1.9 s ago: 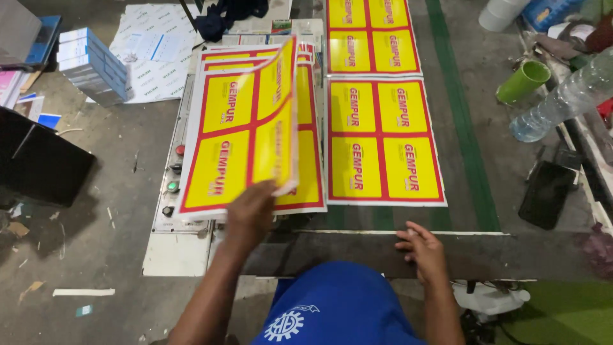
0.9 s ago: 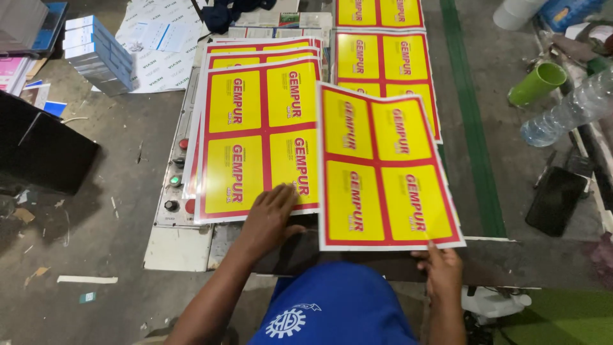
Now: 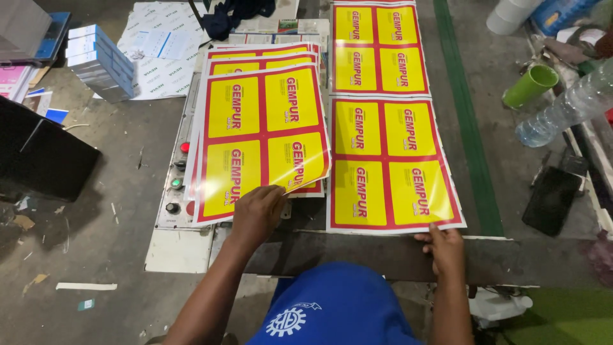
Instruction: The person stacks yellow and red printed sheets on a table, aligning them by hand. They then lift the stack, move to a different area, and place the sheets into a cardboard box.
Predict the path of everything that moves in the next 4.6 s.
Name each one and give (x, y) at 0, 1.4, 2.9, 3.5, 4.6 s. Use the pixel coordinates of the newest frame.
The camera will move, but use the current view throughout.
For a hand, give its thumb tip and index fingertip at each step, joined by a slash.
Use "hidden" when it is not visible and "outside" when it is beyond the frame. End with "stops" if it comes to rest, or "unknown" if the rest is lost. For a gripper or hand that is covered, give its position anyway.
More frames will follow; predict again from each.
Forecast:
yellow and red printed sheet: (386, 159) outside stops
yellow and red printed sheet: (263, 136) (282, 141) (378, 127) outside outside
yellow and red printed sheet: hidden (203, 108) (249, 120) (279, 140) (382, 168)
left hand: (285, 198)/(282, 191) (324, 218)/(327, 203) (278, 199)/(278, 190) (345, 225)/(340, 211) (278, 188)/(264, 163)
right hand: (432, 225)/(430, 223) (347, 219)/(339, 211) (410, 185)/(407, 184) (358, 215)/(349, 211) (443, 242)/(446, 236)

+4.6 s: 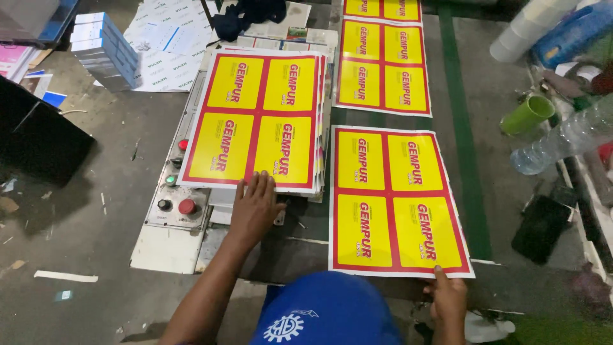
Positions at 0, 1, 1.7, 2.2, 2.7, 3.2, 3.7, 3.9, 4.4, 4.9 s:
yellow and red printed sheet: (390, 194) (377, 152) (389, 105) (406, 26) (406, 26) (406, 26) (406, 26) (406, 26) (406, 26) hidden
yellow and red printed sheet: (259, 113) (254, 123) (264, 134) (320, 130) (398, 145) (399, 138) (317, 24) stops
yellow and red printed sheet: hidden hidden hidden (254, 91) (254, 91) (278, 112) (287, 112) (368, 87) (374, 154) (401, 160)
yellow and red printed sheet: hidden hidden hidden hidden hidden hidden hidden (215, 121) (215, 121) (268, 117)
left hand: (281, 205)/(270, 179) (266, 205)/(268, 195) (266, 222)/(269, 209) (348, 225)/(351, 211) (306, 208)/(294, 183) (275, 223)/(277, 210) (273, 203)/(272, 196) (327, 226)/(330, 213) (311, 210)/(308, 197) (276, 206)/(280, 195)
right hand: (439, 267)/(441, 261) (414, 218)/(411, 216) (415, 155)/(411, 155) (363, 220)/(355, 218) (428, 223)/(427, 225) (414, 210)/(414, 206) (401, 215)/(399, 209) (363, 225)/(357, 217) (412, 237)/(411, 233) (432, 242)/(432, 237)

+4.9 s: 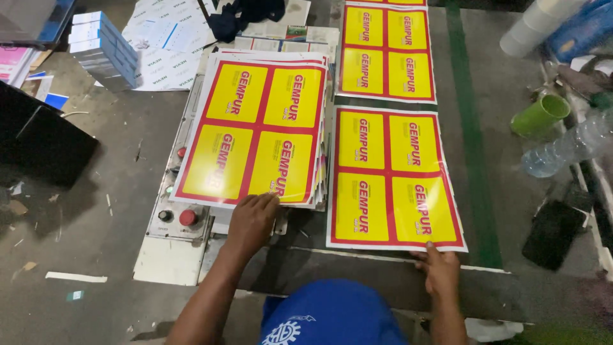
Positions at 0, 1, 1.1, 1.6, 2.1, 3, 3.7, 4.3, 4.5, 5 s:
yellow and red printed sheet: (388, 172) (248, 96) (248, 96) (248, 96) (248, 96) (248, 96) (248, 96) (248, 96) (248, 96) hidden
yellow and red printed sheet: (259, 127) (262, 200) (272, 214) (341, 225) (362, 198) (400, 119) stops
yellow and red printed sheet: hidden (202, 145) (202, 145) (202, 145) (238, 125) (275, 203) (389, 234) (378, 240) (384, 229) (409, 277)
yellow and red printed sheet: hidden hidden hidden hidden hidden (204, 131) (204, 131) (245, 134) (248, 142) (245, 158)
left hand: (271, 212)/(276, 201) (335, 273)/(332, 258) (337, 282)/(333, 262) (229, 241)/(214, 219) (234, 217)/(241, 201) (327, 293)/(324, 280) (285, 227)/(272, 198) (258, 215)/(261, 207) (257, 220)/(258, 217) (241, 198)/(239, 196)
right hand: (431, 244)/(430, 238) (339, 259)/(333, 253) (353, 258)/(348, 250) (415, 273)/(416, 264) (412, 249)/(413, 241) (345, 278)/(338, 271) (444, 305)/(439, 302) (408, 273)/(404, 268) (410, 250)/(406, 248) (408, 270)/(403, 258)

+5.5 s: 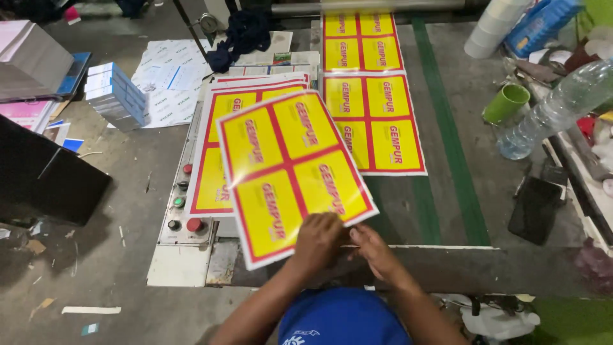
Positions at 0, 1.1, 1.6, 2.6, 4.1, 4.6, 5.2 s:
yellow and red printed sheet: (289, 166) (371, 175) (330, 14) stops
yellow and red printed sheet: (216, 134) (255, 130) (256, 138) (363, 170) (340, 105) stops
yellow and red printed sheet: hidden hidden hidden (248, 127) (287, 160) (332, 171) (386, 187)
yellow and red printed sheet: hidden hidden hidden hidden (225, 101) (225, 101) (247, 109)
left hand: (341, 237)/(339, 223) (269, 195)/(268, 190) (277, 207)/(275, 196) (284, 196)/(273, 180) (334, 229)/(333, 221) (302, 203)/(300, 191) (267, 189)/(266, 181)
right hand: (356, 232)/(347, 223) (419, 243)/(416, 237) (402, 219)/(397, 215) (423, 245)/(419, 239) (364, 232)/(358, 224) (394, 237)/(391, 233) (435, 260)/(433, 255)

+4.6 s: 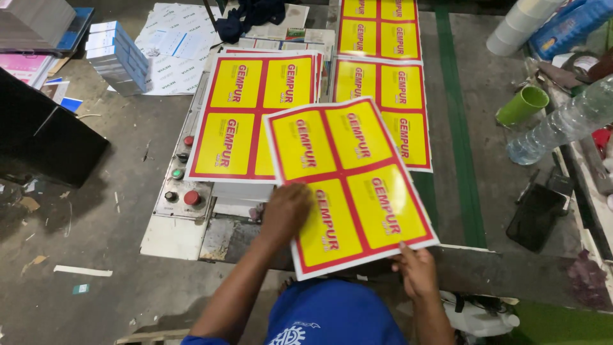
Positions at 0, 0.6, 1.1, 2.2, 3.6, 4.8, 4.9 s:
yellow and red printed sheet: (343, 174) (397, 193) (382, 169) (375, 33) stops
yellow and red printed sheet: (259, 111) (266, 113) (268, 120) (377, 174) (363, 89) stops
yellow and red printed sheet: hidden hidden hidden (263, 108) (274, 123) (382, 198) (385, 201)
yellow and red printed sheet: hidden hidden hidden hidden (212, 94) (212, 94) (264, 120)
left hand: (309, 205)/(307, 193) (274, 189)/(274, 180) (287, 183)/(284, 178) (317, 203)/(315, 190) (293, 189)/(292, 180) (288, 205)/(276, 179) (281, 198)/(277, 184)
right hand: (401, 245)/(397, 240) (441, 270)/(438, 265) (418, 235)/(417, 229) (407, 251)/(407, 243) (419, 240)/(413, 237) (432, 276)/(432, 271) (435, 279)/(435, 274)

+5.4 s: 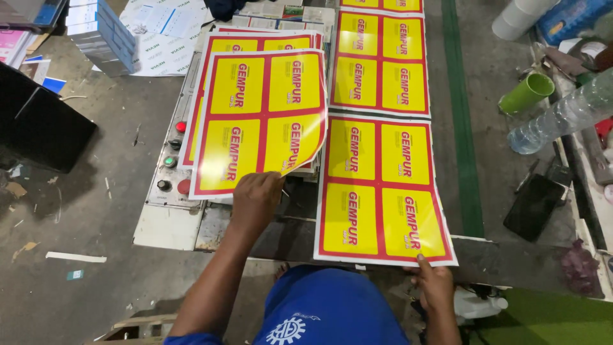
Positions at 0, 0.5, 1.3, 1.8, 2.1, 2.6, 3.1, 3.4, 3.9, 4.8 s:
yellow and red printed sheet: (379, 184) (372, 150) (355, 43) stops
yellow and red printed sheet: (264, 116) (263, 122) (311, 166) (366, 174) (374, 175) (382, 174) (393, 162) (387, 161) (386, 186) (357, 162)
yellow and red printed sheet: hidden (237, 95) (237, 95) (237, 95) (237, 95) (240, 106) (247, 112) (259, 117) (246, 147) (246, 147)
left hand: (281, 181)/(278, 176) (286, 189)/(282, 186) (345, 242)/(338, 230) (269, 176)/(252, 158) (262, 176)/(249, 156) (250, 175)/(251, 172) (258, 178)/(256, 179) (266, 184)/(264, 185) (395, 231)/(387, 215) (161, 234)/(154, 237)
right hand: (420, 256)/(419, 251) (413, 216)/(411, 212) (371, 231)/(370, 225) (414, 243)/(414, 237) (422, 244)/(421, 239) (427, 248)/(426, 241) (429, 236)/(428, 231) (422, 225)/(420, 224) (384, 225)/(383, 218) (414, 194)/(413, 180)

